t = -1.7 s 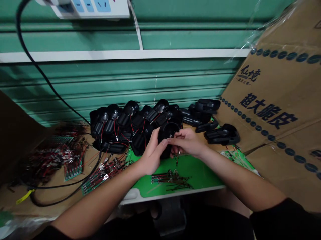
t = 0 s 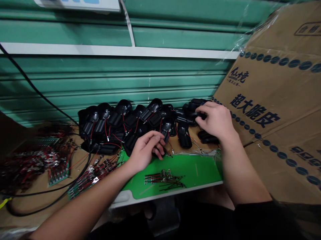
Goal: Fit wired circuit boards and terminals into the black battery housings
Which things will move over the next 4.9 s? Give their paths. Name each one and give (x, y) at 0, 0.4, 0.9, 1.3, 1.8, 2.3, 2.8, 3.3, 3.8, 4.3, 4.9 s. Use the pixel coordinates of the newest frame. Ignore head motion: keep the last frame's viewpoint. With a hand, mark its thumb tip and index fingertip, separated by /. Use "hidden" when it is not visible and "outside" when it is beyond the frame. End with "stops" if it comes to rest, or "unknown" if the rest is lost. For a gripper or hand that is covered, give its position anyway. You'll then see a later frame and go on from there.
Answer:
black battery housing: (201, 117) (158, 137) (150, 137) (140, 132) (144, 135) (146, 135) (147, 135) (137, 132) (140, 133) (144, 134) (145, 134)
wired circuit board with terminals: (159, 179) (159, 179) (159, 179) (157, 160) (162, 138) (161, 137) (160, 139) (152, 136) (156, 139) (159, 136) (160, 136)
wired circuit board with terminals: hidden hidden hidden hidden hidden hidden hidden (170, 150) (175, 153) (181, 163) (181, 163)
left hand: (163, 136)/(164, 139) (159, 133)/(160, 136) (153, 129)/(151, 128) (150, 138)/(151, 125) (162, 136)/(157, 134) (162, 137)/(159, 134) (162, 137)/(158, 137) (151, 129)/(148, 128) (155, 131)/(152, 131) (162, 136)/(159, 137) (162, 138)/(159, 140)
right hand: (199, 117)/(195, 112) (167, 147)/(157, 147) (155, 190)/(153, 174) (158, 173)/(157, 159) (158, 144)/(161, 141) (160, 136)/(161, 135) (161, 137)/(158, 135) (167, 148)/(163, 145) (170, 147)/(168, 144) (160, 138)/(161, 135) (161, 137)/(159, 134)

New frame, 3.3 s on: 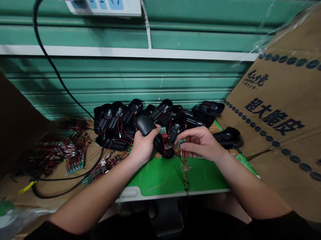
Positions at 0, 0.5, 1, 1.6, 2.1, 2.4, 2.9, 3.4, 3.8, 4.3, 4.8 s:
black battery housing: (149, 129) (152, 131) (156, 132) (156, 133) (155, 132) (154, 133) (155, 135) (150, 130) (148, 130) (150, 130) (158, 136)
wired circuit board with terminals: (164, 135) (168, 137) (172, 135) (172, 135) (172, 135) (172, 135) (172, 136) (168, 132) (163, 128) (165, 130) (174, 137)
wired circuit board with terminals: hidden hidden hidden hidden hidden hidden hidden (183, 144) (180, 163) (168, 164) (168, 164)
wired circuit board with terminals: (182, 149) (185, 153) (191, 162) stops
left hand: (163, 128)/(158, 127) (166, 130)/(162, 130) (173, 135)/(169, 136) (173, 138)/(169, 139) (172, 137)/(168, 139) (172, 137)/(168, 140) (172, 138)/(169, 141) (169, 132)/(164, 134) (164, 126)/(159, 128) (167, 128)/(161, 130) (176, 138)/(170, 140)
right hand: (178, 147)/(174, 144) (180, 147)/(177, 144) (172, 137)/(171, 134) (172, 136)/(169, 133) (170, 137)/(170, 136) (168, 141)/(172, 138) (168, 139)/(173, 139) (174, 141)/(180, 139) (176, 163)/(175, 161) (172, 150)/(170, 143) (173, 135)/(171, 133)

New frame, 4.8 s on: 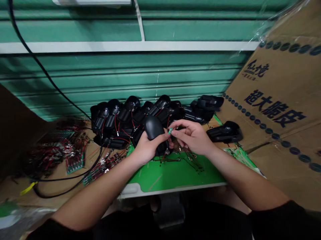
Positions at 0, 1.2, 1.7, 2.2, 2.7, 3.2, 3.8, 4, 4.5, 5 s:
black battery housing: (155, 133) (160, 132) (167, 132) (168, 132) (168, 132) (170, 134) (169, 133) (169, 133) (164, 129) (166, 130)
left hand: (173, 134)/(168, 136) (165, 130)/(162, 127) (175, 137)/(170, 127) (175, 137)/(168, 125) (175, 138)/(168, 124) (176, 140)/(173, 128) (175, 138)/(171, 129) (176, 139)/(172, 127) (170, 131)/(162, 118) (170, 133)/(164, 122)
right hand: (170, 132)/(169, 130) (176, 130)/(173, 127) (173, 129)/(172, 126) (172, 130)/(171, 127) (171, 130)/(174, 128) (169, 132)/(175, 138) (169, 133)/(174, 137) (169, 132)/(176, 140) (168, 138)/(173, 140) (170, 143)/(173, 141)

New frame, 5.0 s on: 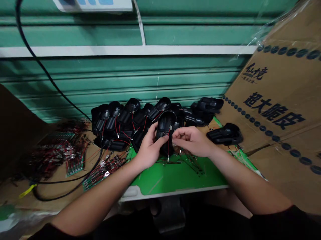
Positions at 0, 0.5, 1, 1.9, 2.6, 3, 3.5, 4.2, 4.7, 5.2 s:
left hand: (170, 135)/(164, 124) (181, 145)/(166, 132) (180, 142)/(164, 134) (175, 139)/(164, 133) (171, 138)/(165, 132) (169, 137)/(164, 130) (169, 137)/(166, 132) (170, 137)/(165, 134) (164, 134)/(165, 130) (170, 141)/(166, 124)
right hand: (170, 145)/(173, 143) (170, 133)/(170, 135) (170, 134)/(170, 135) (172, 136)/(170, 136) (172, 138)/(168, 137) (167, 138)/(170, 136) (166, 138)/(171, 145) (166, 139)/(172, 148) (165, 140)/(164, 140) (169, 136)/(175, 138)

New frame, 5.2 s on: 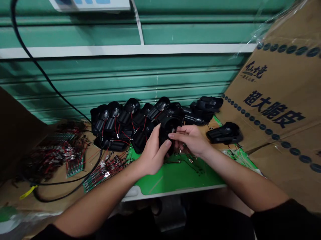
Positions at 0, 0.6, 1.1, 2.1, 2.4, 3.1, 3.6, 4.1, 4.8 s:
black battery housing: (170, 133) (190, 129) (190, 134) (189, 123) stops
wired circuit board with terminals: (173, 133) (192, 126) (188, 128) hidden hidden hidden hidden hidden hidden
wired circuit board with terminals: (190, 159) (190, 159) (190, 159) (197, 156) (176, 126) (172, 131) (170, 132) (168, 135) (167, 136)
left hand: (170, 141)/(165, 124) (170, 143)/(171, 138) (171, 145)/(172, 141) (172, 138)/(170, 135) (173, 137)/(171, 131) (170, 134)/(168, 134) (168, 134)/(167, 135) (167, 138)/(164, 141) (165, 139)/(163, 144)
right hand: (168, 136)/(174, 138) (190, 126)/(195, 131) (190, 125)/(193, 120) (191, 148)/(184, 144) (176, 130)/(177, 124) (167, 139)/(171, 134) (167, 136)/(166, 131) (165, 136)/(167, 141) (165, 137)/(166, 143)

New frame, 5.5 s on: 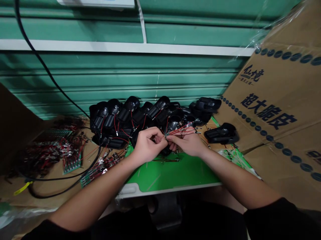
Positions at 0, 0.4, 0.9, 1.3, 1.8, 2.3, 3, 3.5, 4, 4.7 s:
wired circuit board with terminals: (168, 134) (168, 134) (167, 133) (161, 127) (160, 125) (157, 120) (150, 114) (161, 123) (164, 130) (171, 132)
wired circuit board with terminals: hidden hidden hidden (174, 130) (176, 130) (177, 130) (173, 150) (161, 171) stops
left hand: (166, 140)/(163, 143) (166, 140)/(164, 144) (163, 135)/(162, 140) (159, 131)/(158, 136) (159, 129)/(159, 133) (155, 126)/(155, 130) (148, 120)/(147, 124) (159, 125)/(159, 129) (161, 132)/(157, 136) (168, 134)/(166, 137)
right hand: (164, 137)/(166, 143) (164, 138)/(167, 145) (165, 139)/(168, 140) (167, 134)/(174, 140) (169, 132)/(176, 141) (173, 132)/(175, 140) (179, 155)/(186, 155) (172, 153)/(173, 153) (205, 108)/(205, 104) (203, 109)/(202, 110)

